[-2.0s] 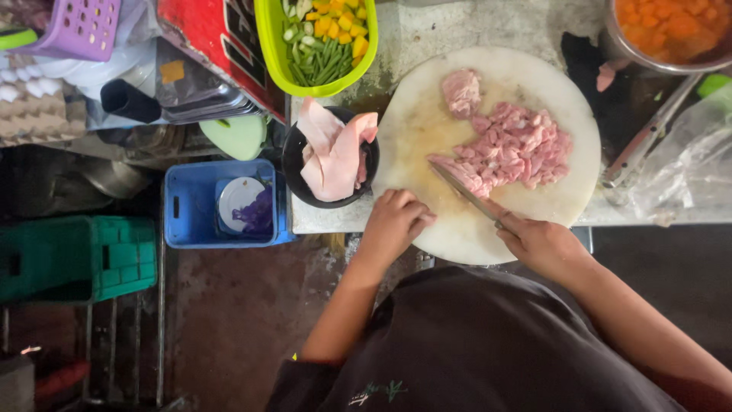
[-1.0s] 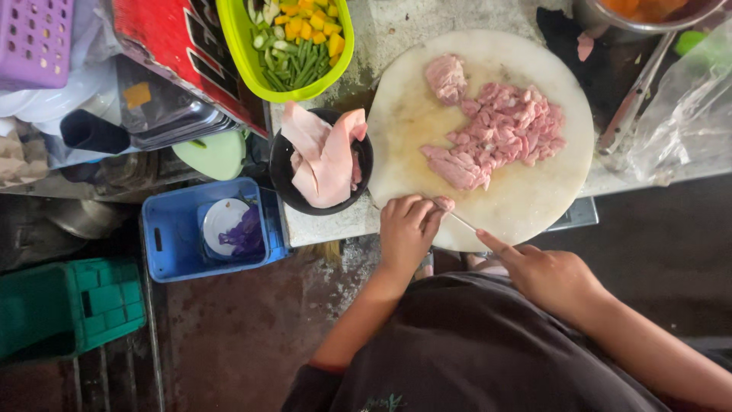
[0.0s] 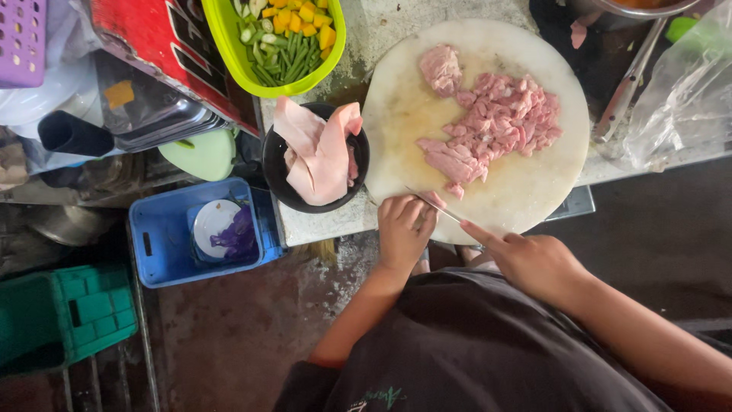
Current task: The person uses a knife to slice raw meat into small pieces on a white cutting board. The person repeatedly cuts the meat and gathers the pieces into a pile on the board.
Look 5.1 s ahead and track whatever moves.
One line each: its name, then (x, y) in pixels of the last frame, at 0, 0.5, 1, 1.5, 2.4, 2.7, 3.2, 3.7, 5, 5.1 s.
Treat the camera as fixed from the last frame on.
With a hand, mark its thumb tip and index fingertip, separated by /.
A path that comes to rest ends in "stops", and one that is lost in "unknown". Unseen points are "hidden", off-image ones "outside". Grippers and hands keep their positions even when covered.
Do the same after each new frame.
kitchen knife: (452, 215) (463, 210) (429, 205) (451, 215) (487, 240) (486, 200) (472, 206) (447, 200) (481, 198) (482, 196)
strip of raw meat: (456, 159) (456, 159) (456, 159) (456, 159) (464, 161) (436, 160) (435, 195) (435, 188) (436, 203) (437, 204)
left hand: (431, 210)/(427, 207) (434, 217)/(430, 212) (432, 217)/(427, 211) (436, 218)/(428, 211) (456, 165)/(438, 154) (440, 171)/(417, 164) (439, 211)/(428, 195) (437, 203)/(429, 195) (429, 215)/(420, 203) (452, 212)/(427, 203)
right hand: (498, 258)/(465, 218) (496, 251)/(478, 210) (468, 245)/(440, 208) (490, 255)/(465, 213) (525, 275)/(498, 229) (511, 243)/(501, 200) (501, 248)/(481, 203) (484, 249)/(460, 203) (505, 244)/(496, 200) (506, 242)/(497, 199)

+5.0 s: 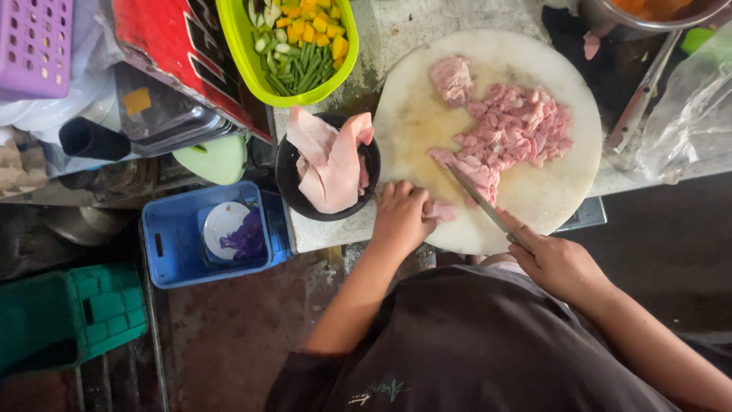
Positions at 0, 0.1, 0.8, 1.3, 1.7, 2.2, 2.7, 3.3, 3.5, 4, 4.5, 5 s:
kitchen knife: (485, 205) (486, 203) (466, 219) (473, 214) (457, 222) (478, 217) (430, 199) (488, 214) (475, 219) (491, 222) (472, 225) (492, 182)
strip of raw meat: (440, 211) (440, 211) (440, 197) (435, 206) (437, 205) (438, 208) (437, 198) (459, 201) (455, 198) hidden hidden hidden
strip of raw meat: (448, 159) (448, 159) (448, 159) (448, 159) (448, 159) (448, 159) (448, 159) (448, 159) (448, 159) (448, 159) (446, 156) (441, 140)
left hand: (433, 222)/(424, 210) (456, 219)/(431, 210) (443, 205)/(435, 200) (440, 213)/(431, 200) (437, 217)/(428, 213) (443, 222)/(432, 211) (444, 220)/(436, 218) (464, 214)/(449, 195) (453, 211)/(443, 201) (449, 206)/(448, 200) (452, 164)/(449, 152) (460, 144)/(448, 140)
right hand: (510, 251)/(501, 207) (510, 249)/(502, 206) (500, 263)/(478, 219) (497, 250)/(484, 207) (488, 263)/(466, 223) (505, 258)/(487, 214) (474, 240)/(451, 202) (513, 255)/(501, 209) (513, 264)/(487, 221) (517, 254)/(499, 213) (509, 260)/(482, 218) (522, 220)/(514, 188)

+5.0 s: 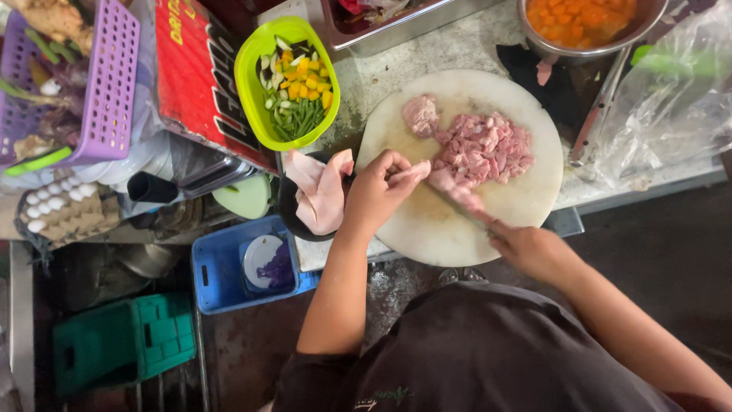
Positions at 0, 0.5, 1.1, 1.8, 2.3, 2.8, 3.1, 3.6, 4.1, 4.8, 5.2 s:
kitchen knife: (463, 208) (466, 214) (437, 216) (428, 204) (435, 225) (416, 202) (440, 213) (402, 201) (428, 230) (429, 237) (404, 217)
strip of raw meat: (412, 173) (418, 212) (416, 206) (420, 207) (420, 209) (421, 209) (416, 213) (410, 206) (413, 220) (411, 223) (408, 224)
left hand: (416, 177)/(407, 174) (414, 236)/(403, 224) (418, 213)/(408, 201) (417, 210)/(410, 200) (414, 215)/(407, 205) (414, 215)/(408, 206) (417, 218)/(408, 204) (409, 216)/(406, 207) (408, 227)/(399, 222) (401, 232)/(398, 226) (401, 237)/(401, 230)
right hand: (494, 244)/(485, 214) (500, 252)/(482, 213) (470, 257)/(451, 218) (457, 246)/(443, 208) (470, 271)/(447, 224) (445, 243)/(427, 205) (465, 256)/(456, 214) (430, 239)/(413, 201) (457, 268)/(435, 228) (457, 272)/(436, 235) (432, 251)/(420, 217)

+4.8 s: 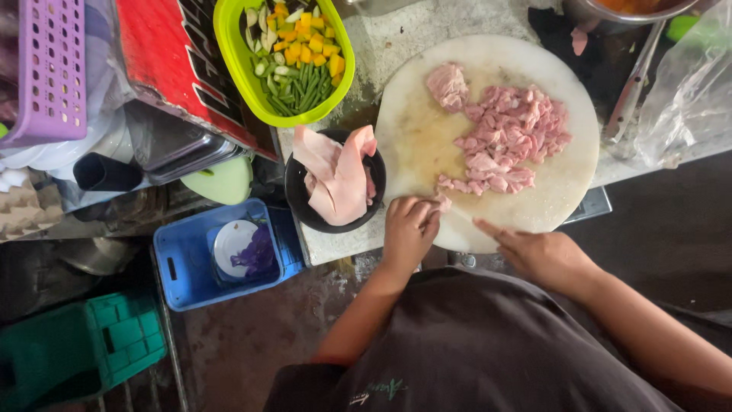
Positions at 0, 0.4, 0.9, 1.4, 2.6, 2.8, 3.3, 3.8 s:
kitchen knife: (468, 217) (434, 197) (482, 187) (467, 214) (458, 195) (456, 212) (423, 199) (512, 241)
strip of raw meat: (440, 203) (438, 204) (451, 200) (447, 194) (426, 208) (431, 206) (436, 198) hidden
left hand: (437, 214)/(435, 208) (437, 218)/(438, 211) (449, 212)/(451, 193) (442, 206)/(438, 201) (432, 214)/(426, 201) (432, 211)/(426, 206) (429, 214)/(426, 210) (493, 179)/(485, 157)
right hand: (499, 254)/(477, 215) (466, 232)/(451, 196) (504, 228)/(495, 185) (498, 259)/(479, 214) (490, 233)/(476, 198) (494, 251)/(471, 210) (462, 233)/(443, 198) (546, 277)/(521, 233)

